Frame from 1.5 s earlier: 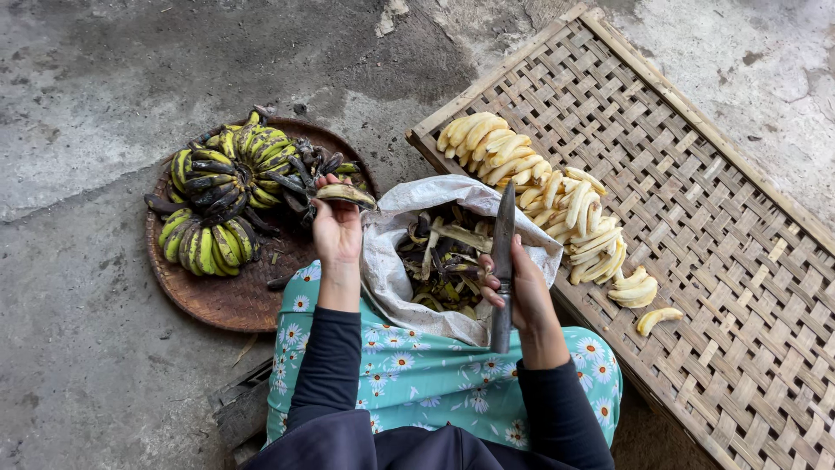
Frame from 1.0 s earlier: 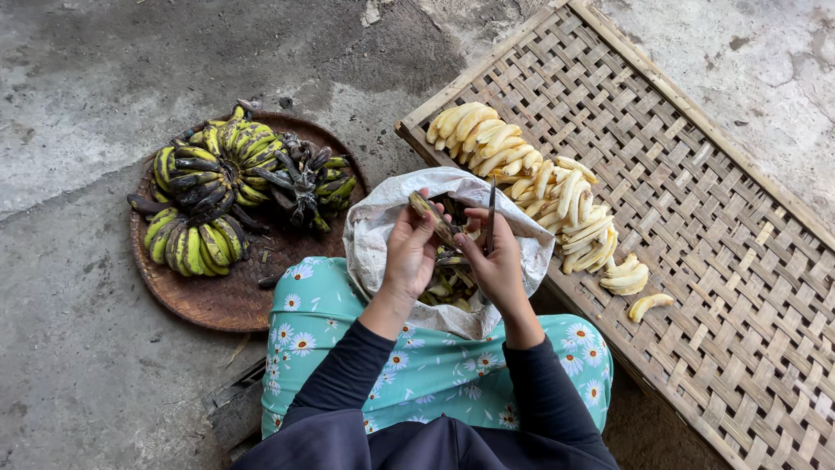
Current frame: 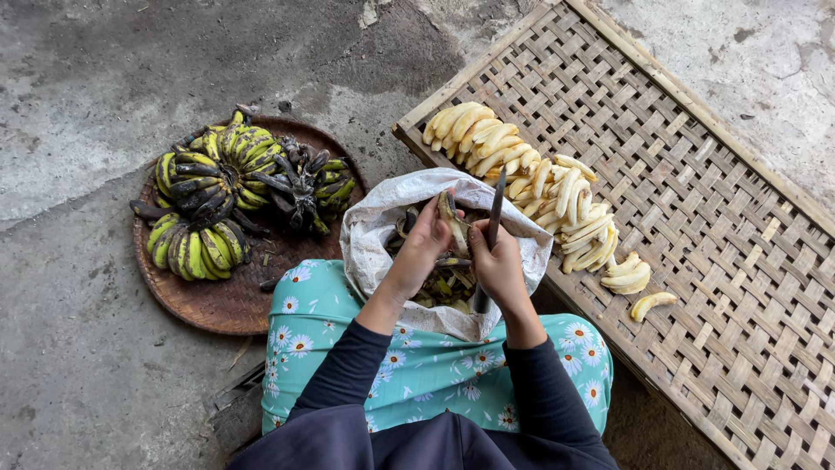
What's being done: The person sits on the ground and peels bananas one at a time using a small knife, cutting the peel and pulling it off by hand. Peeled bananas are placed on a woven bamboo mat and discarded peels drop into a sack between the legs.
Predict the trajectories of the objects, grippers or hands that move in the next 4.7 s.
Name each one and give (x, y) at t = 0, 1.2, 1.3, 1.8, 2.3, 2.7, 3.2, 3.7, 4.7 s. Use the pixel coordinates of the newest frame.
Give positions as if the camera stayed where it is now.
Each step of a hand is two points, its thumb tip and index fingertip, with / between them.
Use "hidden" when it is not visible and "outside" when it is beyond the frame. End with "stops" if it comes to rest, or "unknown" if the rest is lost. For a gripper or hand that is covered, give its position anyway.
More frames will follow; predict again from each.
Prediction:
small knife: (491, 235) (493, 238) (496, 236) (504, 229) (408, 265) (407, 269) hidden hidden hidden
small banana: (453, 225) (445, 253) (445, 247) (395, 232) (392, 231) (395, 236) (405, 246) (416, 248) (424, 253)
left hand: (455, 231)/(449, 193) (445, 243)/(458, 229) (438, 230)/(453, 224) (374, 206)/(384, 201) (353, 199)/(372, 195) (355, 202)/(373, 198) (369, 212)/(389, 213) (388, 209)/(407, 212) (403, 214)/(418, 214)
right hand: (471, 230)/(468, 236) (467, 239)/(460, 221) (469, 231)/(464, 225) (465, 245)/(478, 220) (417, 282)/(412, 240) (417, 283)/(408, 247) (423, 275)/(412, 242) (432, 263)/(420, 228) (435, 256)/(428, 218)

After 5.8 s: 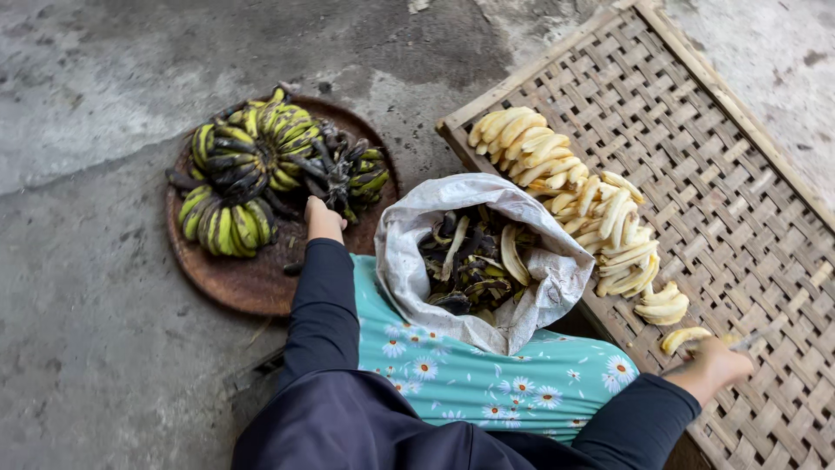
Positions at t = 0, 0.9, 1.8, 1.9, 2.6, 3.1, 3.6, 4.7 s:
small knife: hidden hidden (498, 239) (498, 239) (520, 228) (526, 250) (509, 264) (528, 251)
small dark-skinned banana: hidden hidden (486, 226) (487, 228) (464, 229) (416, 196) (474, 234) (476, 234)
blackened banana bunch with stalk: (344, 176) (357, 171) (343, 202) stops
left hand: (307, 192)/(322, 211) (298, 124)/(294, 125) (475, 228)/(485, 213) (480, 232)/(491, 215) (496, 249)/(508, 238) (384, 193)/(401, 171) (458, 218)/(482, 206) (487, 232)/(487, 218)
right hand: (708, 321)/(716, 322) (691, 279)/(723, 294) (505, 256)/(522, 212) (505, 257)/(521, 217) (526, 238)/(510, 240) (535, 228)/(512, 235) (477, 268)/(495, 235) (506, 244)/(502, 248)

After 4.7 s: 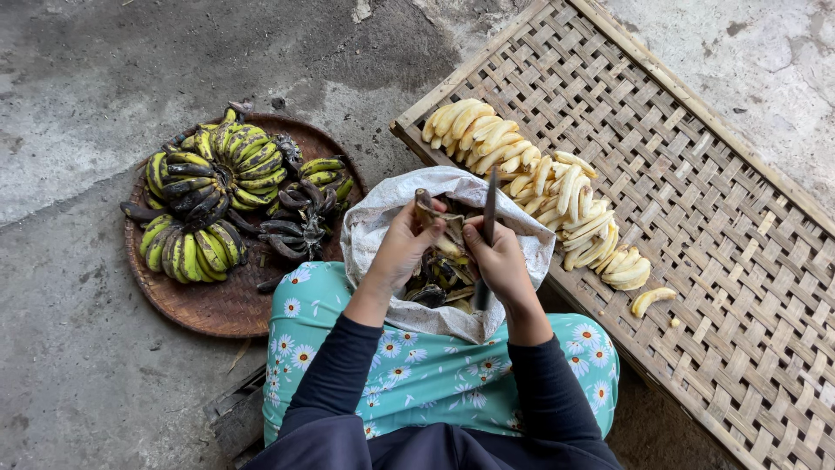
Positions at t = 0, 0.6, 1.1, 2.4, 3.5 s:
small knife: (488, 232) (494, 228) (489, 230) (435, 247) (386, 256)
small dark-skinned banana: (437, 222) (449, 226) (443, 230) (389, 224) (384, 236)
left hand: (446, 219)/(446, 205) (441, 214)/(450, 207) (457, 236)/(452, 229) (359, 195)/(381, 188) (349, 200)/(368, 208)
right hand: (467, 228)/(464, 233) (473, 219)/(464, 226) (461, 230)/(462, 215) (436, 248)/(440, 210) (404, 272)/(393, 233)

